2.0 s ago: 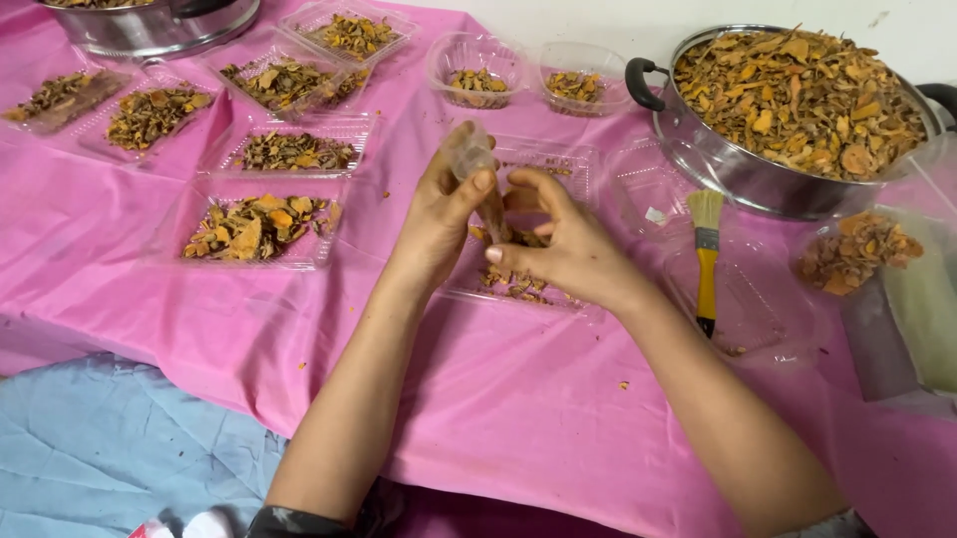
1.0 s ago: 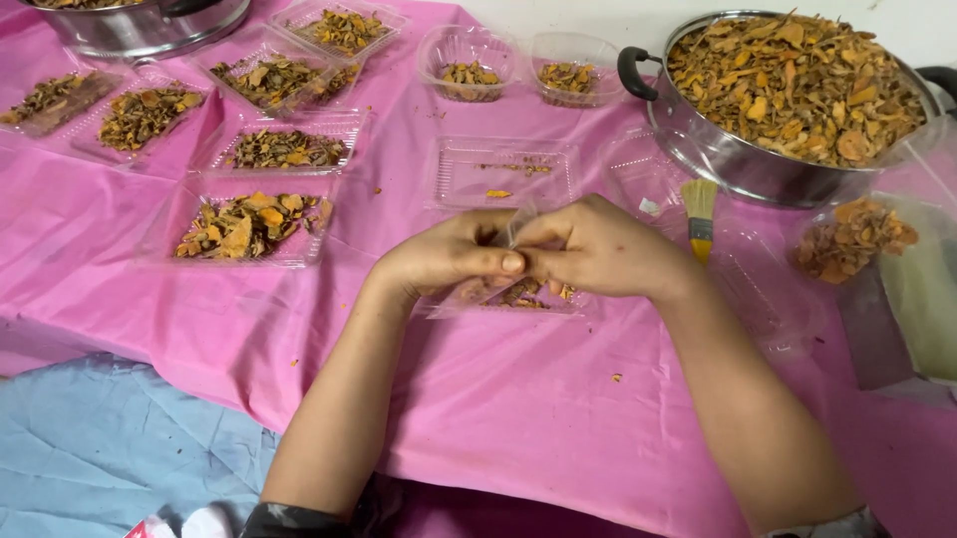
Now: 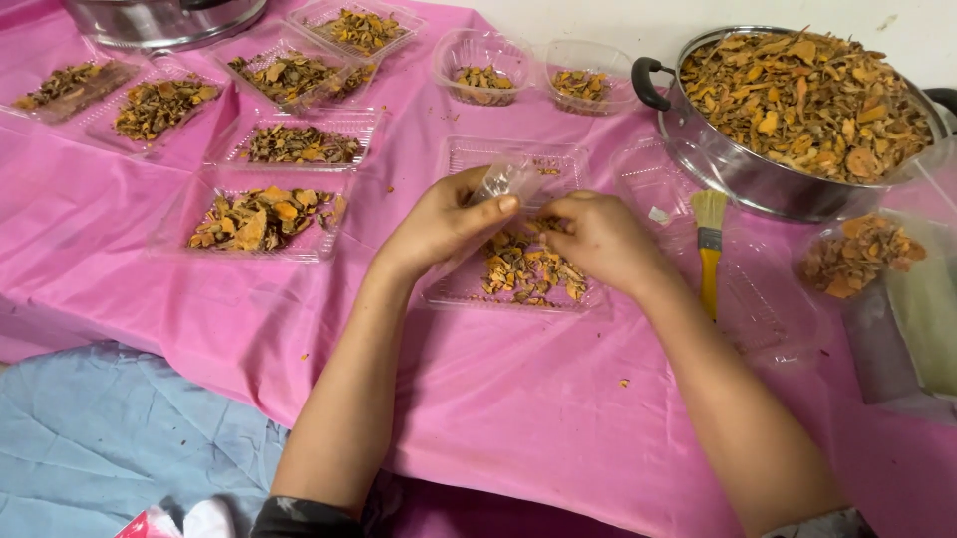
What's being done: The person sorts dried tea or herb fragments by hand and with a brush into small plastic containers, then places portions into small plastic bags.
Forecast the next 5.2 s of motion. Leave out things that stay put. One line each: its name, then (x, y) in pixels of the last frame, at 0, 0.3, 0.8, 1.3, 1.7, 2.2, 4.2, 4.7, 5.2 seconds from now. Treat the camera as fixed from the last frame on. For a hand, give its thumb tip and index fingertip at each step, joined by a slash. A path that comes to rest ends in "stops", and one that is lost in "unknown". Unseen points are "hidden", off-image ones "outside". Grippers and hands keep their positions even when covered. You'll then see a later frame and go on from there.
small clear plastic bag: (496, 194) (506, 192) (525, 211) (528, 215) (526, 210) (529, 209) hidden hidden hidden
portion of dried herb fragments: (541, 229) (564, 188) (565, 203) (544, 199) (533, 274) stops
left hand: (518, 201)/(509, 193) (528, 233)/(498, 159) (538, 254)/(522, 172) (544, 261)/(523, 178) (549, 255)/(521, 178) (563, 242)/(537, 185) outside unknown
right hand: (543, 240)/(536, 219) (569, 205)/(562, 175) (566, 214)/(550, 184) (549, 204)/(558, 182) (551, 206)/(545, 188) (558, 198)/(547, 186) unknown

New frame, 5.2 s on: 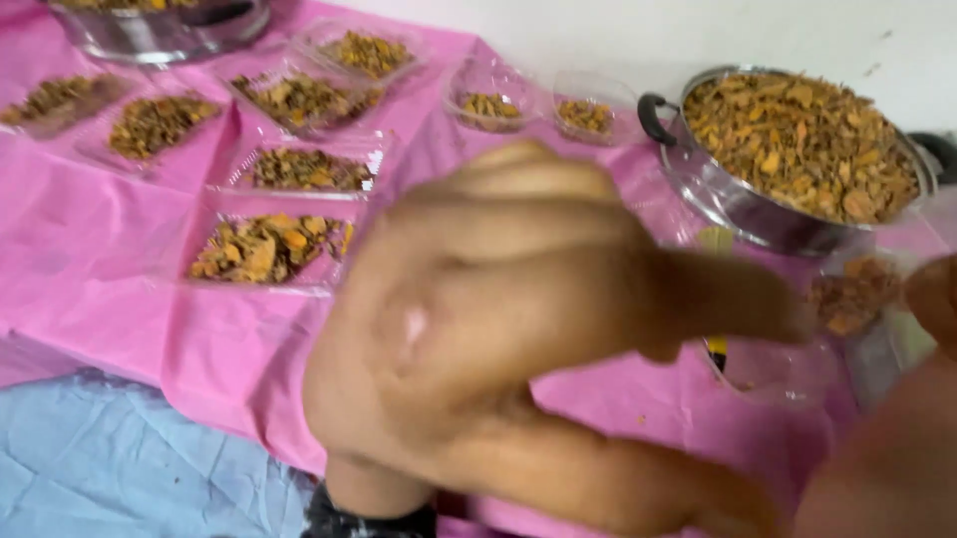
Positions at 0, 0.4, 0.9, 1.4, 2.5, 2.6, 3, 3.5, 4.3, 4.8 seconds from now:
small clear plastic bag: hidden (768, 235) (820, 227) (670, 178) (514, 202) (526, 213) (533, 231) (554, 250) (553, 227) (544, 219)
portion of dried herb fragments: (548, 296) (548, 296) (548, 296) (548, 296) (550, 289) (551, 294) (583, 260) (575, 305) stops

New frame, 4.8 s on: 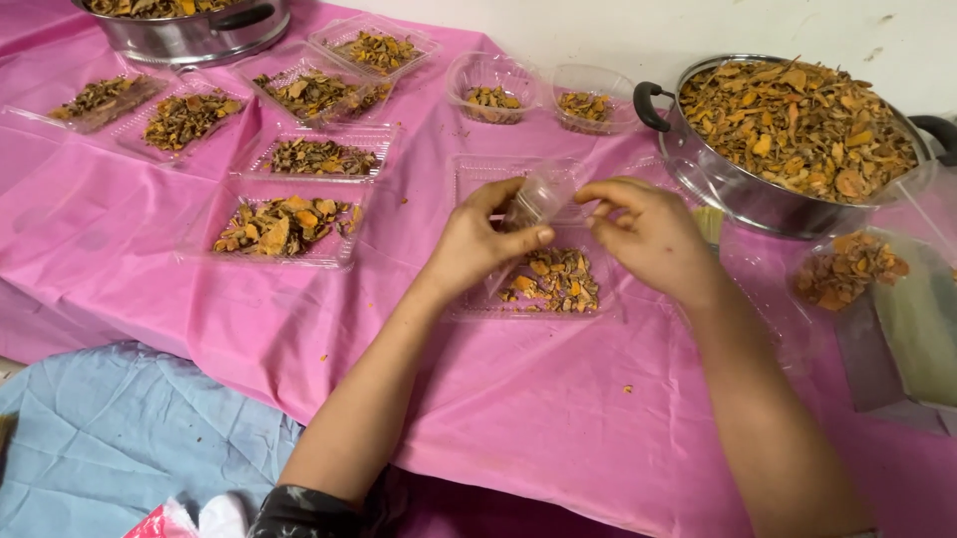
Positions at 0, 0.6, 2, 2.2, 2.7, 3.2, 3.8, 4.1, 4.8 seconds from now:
small clear plastic bag: (532, 203) (505, 191) (546, 223) (545, 220) (540, 216) (462, 209) (478, 229) (476, 211) (498, 192)
portion of dried herb fragments: (556, 281) (557, 277) (579, 200) (583, 202) (530, 284) (530, 284) (530, 284) (539, 277) (570, 244)
left hand: (554, 235)/(526, 177) (533, 224)/(499, 165) (559, 268)/(535, 195) (560, 267)/(533, 191) (564, 254)/(533, 178) (475, 167)/(474, 164) (503, 182)/(484, 183) (493, 173)/(468, 173) (528, 209)/(487, 167)
right hand: (599, 231)/(579, 201) (563, 284)/(551, 268) (578, 236)/(571, 184) (584, 228)/(567, 185) (620, 201)/(607, 157) (510, 267)/(494, 252) (579, 271)/(564, 261) (579, 303)/(544, 251) (584, 258)/(563, 244)

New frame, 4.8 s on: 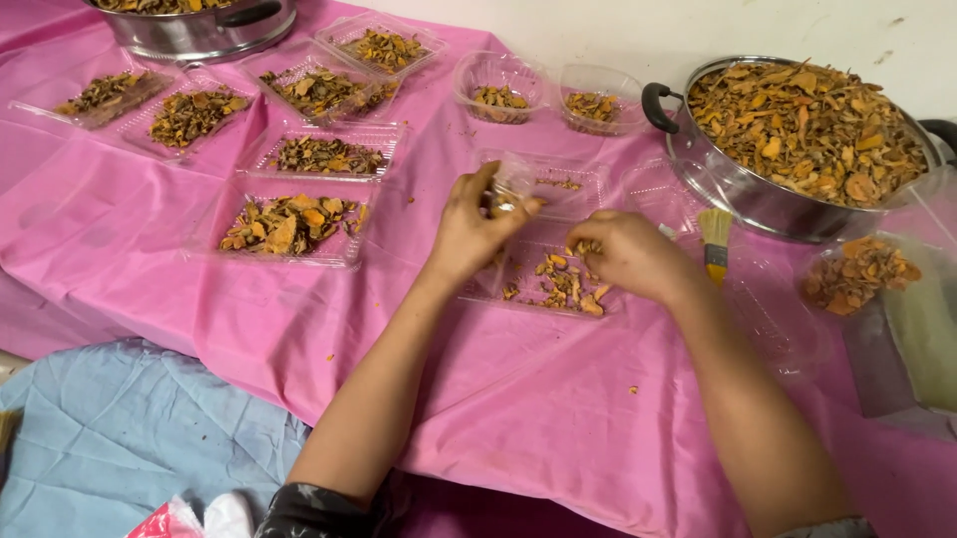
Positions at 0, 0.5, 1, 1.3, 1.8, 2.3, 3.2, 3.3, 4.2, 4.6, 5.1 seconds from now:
small clear plastic bag: (505, 194) (551, 219) (560, 225) (554, 221) (552, 232) (508, 198) (497, 216) (497, 215) (554, 227) (556, 226) (543, 220)
portion of dried herb fragments: (586, 248) (590, 194) (575, 220) (549, 219) (518, 247) (494, 202) (491, 235) (492, 232) (543, 237) (558, 228) (549, 235)
left hand: (536, 211)/(494, 169) (565, 266)/(542, 177) (572, 271)/(546, 180) (572, 262)/(540, 174) (575, 263)/(556, 185) (543, 215)/(493, 152) (518, 191)/(491, 179) (516, 190)/(490, 177) (572, 272)/(552, 188) (573, 268)/(547, 187) (562, 225)/(525, 171)
right hand: (591, 261)/(570, 246) (577, 216)/(578, 181) (612, 202)/(599, 176) (624, 234)/(586, 203) (595, 265)/(560, 234) (599, 259)/(581, 216) (596, 312)/(564, 285) (595, 313)/(564, 289) (593, 218)/(600, 178) (592, 226)/(582, 184) (613, 214)/(589, 177)

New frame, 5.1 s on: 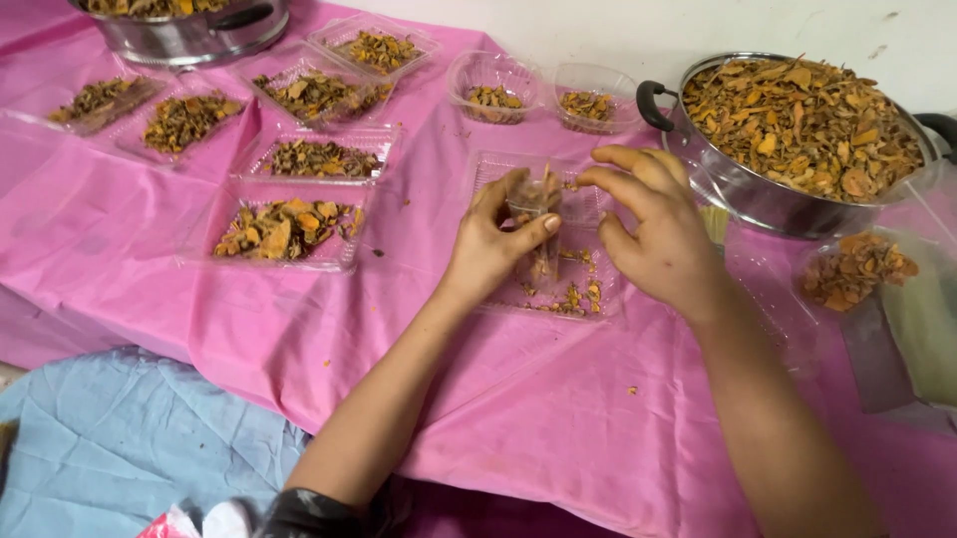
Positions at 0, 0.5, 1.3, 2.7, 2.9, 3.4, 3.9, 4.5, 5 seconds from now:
small clear plastic bag: (538, 221) (546, 224) (556, 248) (495, 236) (496, 231) (498, 232) (499, 232) (505, 234) (550, 237)
portion of dried herb fragments: (538, 239) (543, 227) (544, 253) (493, 245) (493, 242) (497, 243) (498, 240) (503, 245) (542, 250)
left hand: (557, 226)/(519, 172) (563, 259)/(541, 178) (579, 273)/(565, 195) (506, 187)/(512, 204) (502, 187)/(505, 208) (504, 186)/(503, 210) (504, 187)/(504, 211) (520, 194)/(515, 198) (575, 268)/(550, 188)
right hand: (608, 214)/(583, 177) (599, 237)/(561, 199) (591, 259)/(552, 240) (574, 270)/(558, 262) (593, 270)/(586, 267) (535, 294)/(530, 286) (594, 304)/(578, 268) (592, 273)/(582, 267) (579, 232)/(569, 200)

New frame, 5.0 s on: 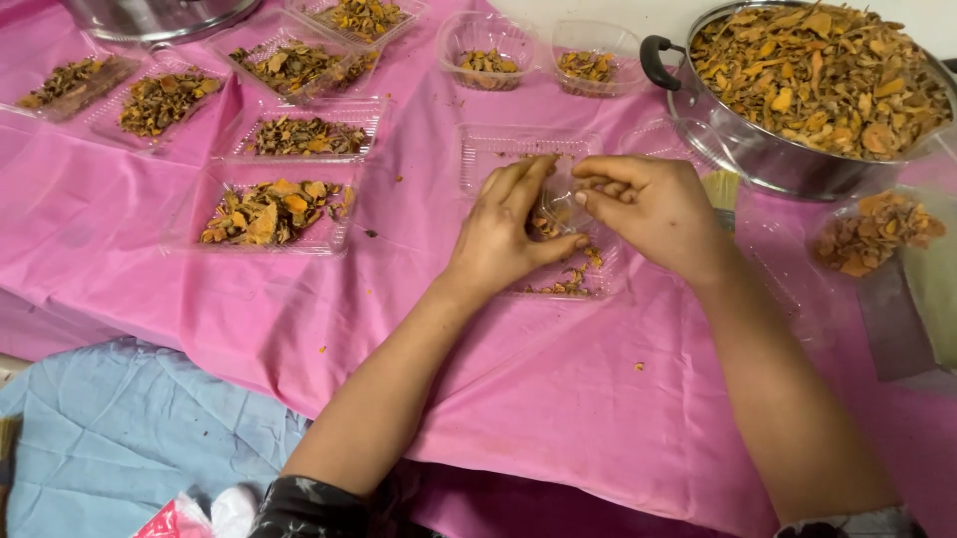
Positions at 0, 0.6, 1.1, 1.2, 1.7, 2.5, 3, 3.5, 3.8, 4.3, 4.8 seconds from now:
small clear plastic bag: (550, 209) (491, 177) (484, 177) (485, 177) (485, 178) (483, 173) (481, 172) (479, 173) (483, 171) (564, 211) (536, 193)
portion of dried herb fragments: (543, 224) (485, 186) hidden hidden hidden hidden hidden hidden hidden (553, 226) (533, 197)
left hand: (577, 242)/(550, 157) (521, 175)/(468, 121) (511, 159)/(469, 133) (508, 157)/(467, 132) (510, 155)/(468, 131) (507, 154)/(466, 130) (505, 153)/(465, 129) (504, 152)/(465, 130) (511, 157)/(469, 129) (583, 256)/(561, 159) (564, 222)/(523, 138)
right hand: (581, 203)/(571, 169) (566, 248)/(555, 226) (571, 245)/(561, 224) (553, 261)/(546, 229) (520, 277)/(519, 268) (521, 267)/(518, 268) (568, 253)/(563, 241) (587, 294)/(572, 261) (587, 286)/(582, 279) (593, 209)/(587, 179) (604, 194)/(594, 176)

